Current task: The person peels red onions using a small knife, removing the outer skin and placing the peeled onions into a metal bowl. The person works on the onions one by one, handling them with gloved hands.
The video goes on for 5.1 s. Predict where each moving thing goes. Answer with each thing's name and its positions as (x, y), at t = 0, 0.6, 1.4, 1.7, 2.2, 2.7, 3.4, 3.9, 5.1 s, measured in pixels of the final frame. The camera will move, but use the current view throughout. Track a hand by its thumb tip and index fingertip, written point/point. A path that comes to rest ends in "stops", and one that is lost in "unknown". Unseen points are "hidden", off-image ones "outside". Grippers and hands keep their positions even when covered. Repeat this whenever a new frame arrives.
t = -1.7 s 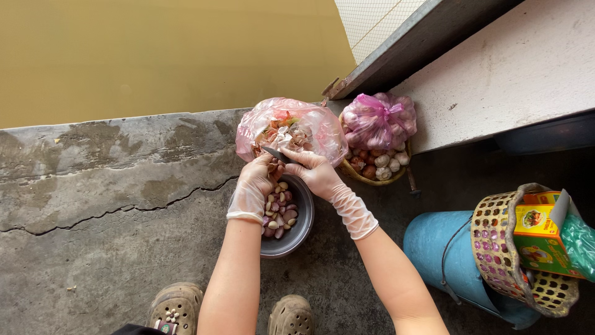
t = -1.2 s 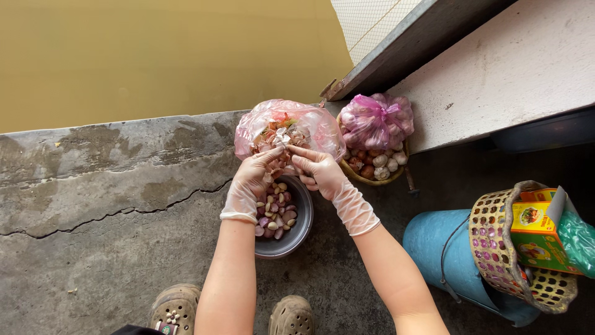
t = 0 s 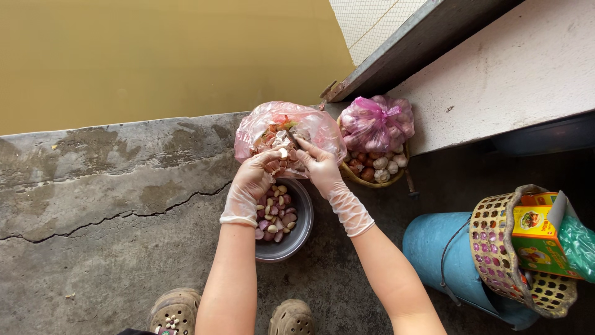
small knife: (297, 144) (284, 155) (285, 151) (284, 153) (293, 152) (287, 151) (304, 141) (302, 144) (282, 150)
garlic clove: (282, 153) (276, 153) (276, 149) (276, 151) (281, 146) (278, 147) (276, 150) (285, 169) hidden
left hand: (277, 152)/(282, 146) (271, 151)/(275, 147) (272, 153)/(273, 142) (271, 152)/(273, 144) (272, 148)/(279, 139) (272, 149)/(276, 142) (277, 153)/(274, 140) (289, 175)/(287, 164) (273, 148)/(268, 140)
right hand: (299, 154)/(298, 140) (287, 166)/(281, 148) (289, 163)/(281, 148) (287, 163)/(281, 149) (302, 156)/(289, 145) (290, 159)/(283, 144) (308, 146)/(300, 134) (304, 149)/(299, 140) (283, 161)/(281, 142)

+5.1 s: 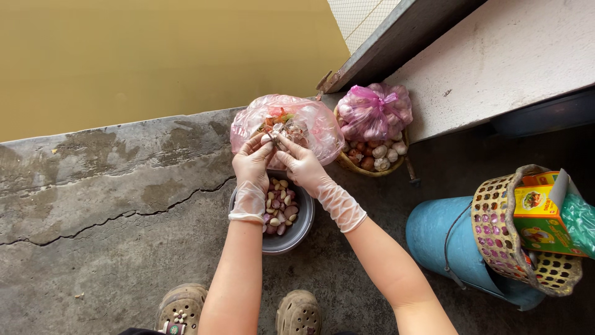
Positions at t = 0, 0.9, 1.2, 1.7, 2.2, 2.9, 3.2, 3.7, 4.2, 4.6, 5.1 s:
small knife: (278, 143) (287, 140) (288, 141) (291, 146) (289, 148) (310, 133) (348, 137) (463, 263) outside outside (466, 228)
garlic clove: (267, 140) (279, 135) (279, 135) (279, 139) (282, 141) (284, 139) (323, 146) (455, 255) outside (461, 318) (451, 216)
left hand: (269, 142)/(264, 134) (282, 140)/(275, 131) (282, 140)/(277, 131) (274, 147)/(276, 135) (279, 145)/(281, 138) (280, 142)/(282, 134) (317, 149)/(317, 142) (444, 250)/(449, 253) (475, 324)/(477, 331) (455, 311)/(454, 316) (444, 215)/(442, 211)
right hand: (279, 155)/(276, 136) (290, 148)/(285, 136) (291, 146)/(286, 135) (302, 147)/(288, 140) (300, 153)/(289, 145) (312, 136)/(306, 146) (329, 145)/(327, 149) (449, 258)/(444, 252) outside outside (460, 248)/(459, 220)

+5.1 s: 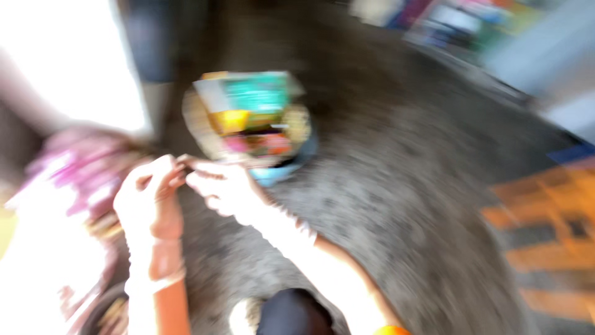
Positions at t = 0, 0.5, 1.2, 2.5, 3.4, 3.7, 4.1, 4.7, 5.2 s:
small knife: (188, 164) outside outside outside outside outside outside outside outside
garlic clove: (177, 164) (12, 203) outside outside outside outside outside outside outside
left hand: (170, 169)/(170, 167) outside outside outside outside outside outside outside outside
right hand: (195, 181)/(182, 162) (18, 213)/outside outside outside outside outside outside outside outside

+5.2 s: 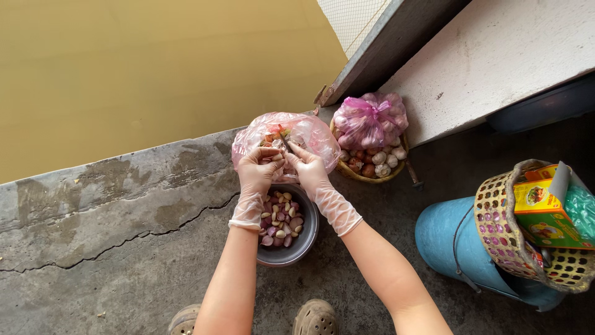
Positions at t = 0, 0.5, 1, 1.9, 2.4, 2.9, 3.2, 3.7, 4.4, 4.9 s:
small knife: (289, 148) (276, 154) (301, 141) (290, 149) (293, 151) (282, 152) (275, 156) (273, 162) (277, 160) (296, 147)
garlic clove: (281, 154) (267, 154) (285, 158) (286, 177) hidden hidden hidden hidden hidden hidden
garlic clove: hidden hidden hidden hidden (278, 152) (274, 151) (267, 151) (261, 158) (264, 151) (271, 153)
left hand: (283, 159)/(278, 151) (274, 160)/(273, 151) (284, 165)/(281, 154) (287, 177)/(285, 172) (269, 154)/(272, 146) (261, 149)/(268, 147) (261, 150)/(266, 149) (260, 145)/(265, 156) (261, 145)/(269, 156) (264, 157)/(270, 152)
right hand: (289, 154)/(288, 142) (279, 165)/(274, 149) (301, 152)/(300, 139) (296, 156)/(286, 151) (297, 157)/(288, 148) (288, 161)/(280, 148) (276, 168)/(270, 152) (274, 173)/(269, 150) (282, 164)/(273, 155) (294, 153)/(296, 137)

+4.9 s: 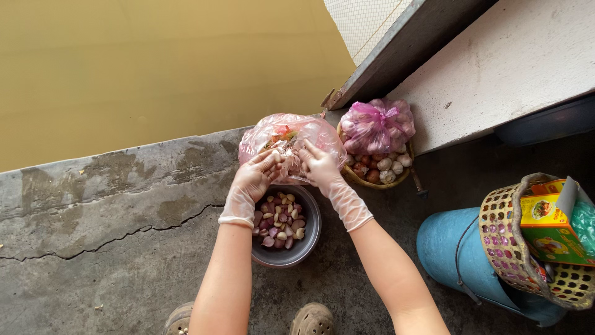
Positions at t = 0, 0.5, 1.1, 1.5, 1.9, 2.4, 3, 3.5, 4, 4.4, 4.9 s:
small knife: (303, 148) (276, 157) (282, 157) (284, 156) (293, 150) (276, 159) (304, 140) (302, 144) (279, 162) (284, 158) (306, 147)
garlic clove: (278, 153) (267, 159) (275, 155) (277, 156) (280, 157) (268, 158) (281, 162) (281, 158) (271, 162) (276, 157) (281, 155)
right hand: (301, 153)/(303, 138) (280, 169)/(277, 152) (284, 167)/(280, 152) (291, 163)/(282, 153) (296, 158)/(291, 146) (281, 171)/(275, 153) (300, 152)/(300, 138) (300, 154)/(298, 141) (282, 173)/(279, 153) (286, 166)/(281, 155) (306, 153)/(303, 140)

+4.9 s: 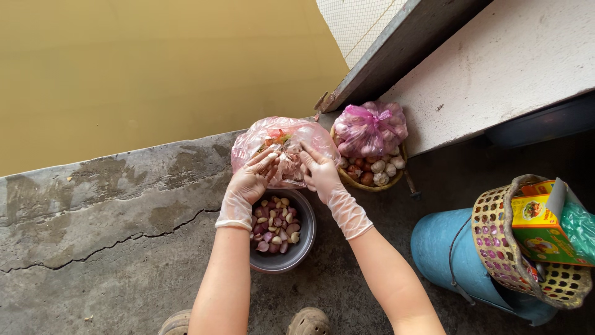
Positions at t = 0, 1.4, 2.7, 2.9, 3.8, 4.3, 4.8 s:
small knife: (302, 149) (399, 157) (307, 152) (298, 146) (311, 144) (281, 155) (286, 155)
small white garlic bulb: hidden (391, 165) (291, 154) (273, 151) (263, 150) (273, 152) (277, 155)
left hand: (267, 156)/(271, 148) (270, 203)/(269, 196) (280, 150)/(286, 143) (269, 150)/(268, 140) (257, 152)/(261, 147) (273, 154)/(274, 146) (280, 161)/(274, 152)
right hand: (302, 155)/(299, 142) (393, 163)/(395, 163) (291, 162)/(292, 146) (297, 158)/(289, 151) (309, 157)/(306, 144) (285, 165)/(281, 148) (289, 158)/(283, 151)

